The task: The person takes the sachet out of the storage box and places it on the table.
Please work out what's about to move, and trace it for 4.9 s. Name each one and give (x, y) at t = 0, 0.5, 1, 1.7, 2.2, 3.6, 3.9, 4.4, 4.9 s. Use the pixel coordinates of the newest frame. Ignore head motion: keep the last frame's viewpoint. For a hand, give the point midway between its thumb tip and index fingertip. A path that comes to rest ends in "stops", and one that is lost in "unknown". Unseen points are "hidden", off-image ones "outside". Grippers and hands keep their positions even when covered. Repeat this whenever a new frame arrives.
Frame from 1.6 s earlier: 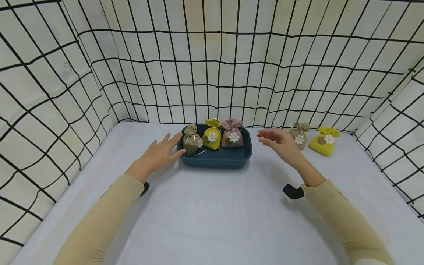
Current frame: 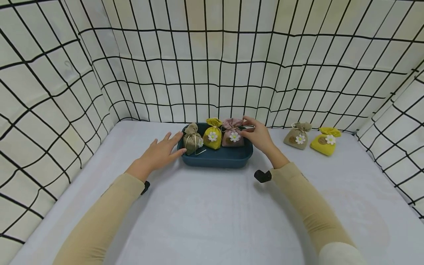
right hand: (233, 124) (232, 125) (227, 131) (227, 132) (226, 136) (227, 130) (229, 129) (231, 130) (234, 130)

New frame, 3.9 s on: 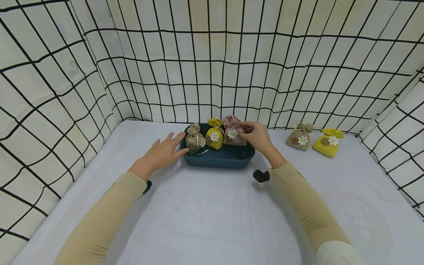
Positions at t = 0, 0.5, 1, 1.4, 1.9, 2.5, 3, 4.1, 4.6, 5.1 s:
pink sachet with white flower: (233, 132) (236, 133) (239, 132) (240, 133) (245, 134) (253, 136) (262, 138) (281, 143) (296, 143) (312, 143)
right hand: (231, 130) (233, 130) (236, 130) (238, 130) (244, 132) (253, 133) (262, 135) (281, 139) (296, 141) (311, 142)

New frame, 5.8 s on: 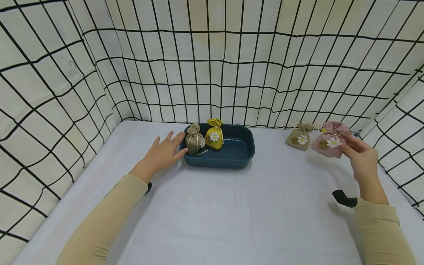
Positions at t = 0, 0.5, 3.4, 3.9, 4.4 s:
pink sachet with white flower: (330, 141) (343, 142) hidden (356, 149) (356, 149)
right hand: (332, 139) (343, 139) unknown

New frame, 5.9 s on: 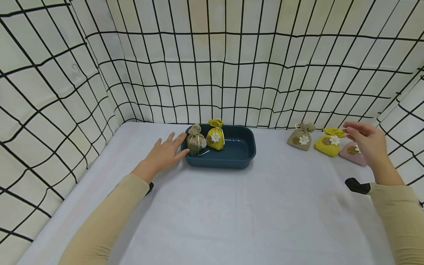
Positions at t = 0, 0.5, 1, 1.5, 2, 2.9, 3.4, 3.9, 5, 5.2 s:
right hand: (334, 126) (311, 125) (290, 127) (270, 132) (254, 133) (224, 135) (218, 135) (216, 137) (211, 136) (211, 136)

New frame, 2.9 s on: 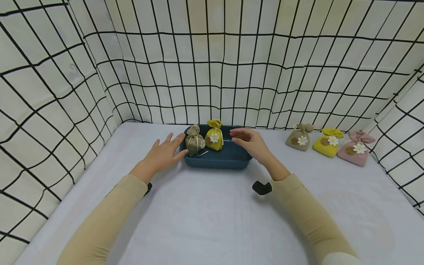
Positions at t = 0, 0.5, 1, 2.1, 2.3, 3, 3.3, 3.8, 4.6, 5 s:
yellow sachet with white flower: (214, 138) (214, 138) (214, 138) (214, 138) (214, 137) (214, 136) (215, 136) (217, 136) (227, 133) (231, 131)
right hand: (223, 136) (217, 135) (215, 137) (210, 136) (210, 136) (210, 135) (210, 135) (212, 134) (222, 131) (228, 129)

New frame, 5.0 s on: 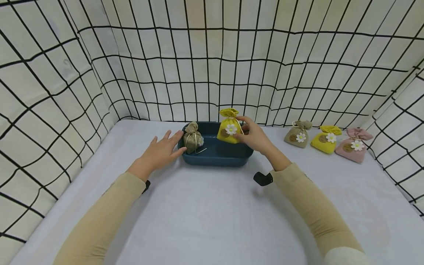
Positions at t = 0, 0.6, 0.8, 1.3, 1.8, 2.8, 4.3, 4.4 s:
yellow sachet with white flower: (230, 128) (236, 131) (240, 131) (249, 132) (261, 132) (278, 143) (300, 152) (302, 152)
right hand: (226, 127) (233, 129) (238, 129) (247, 131) (259, 132) (276, 142) (298, 151) (300, 152)

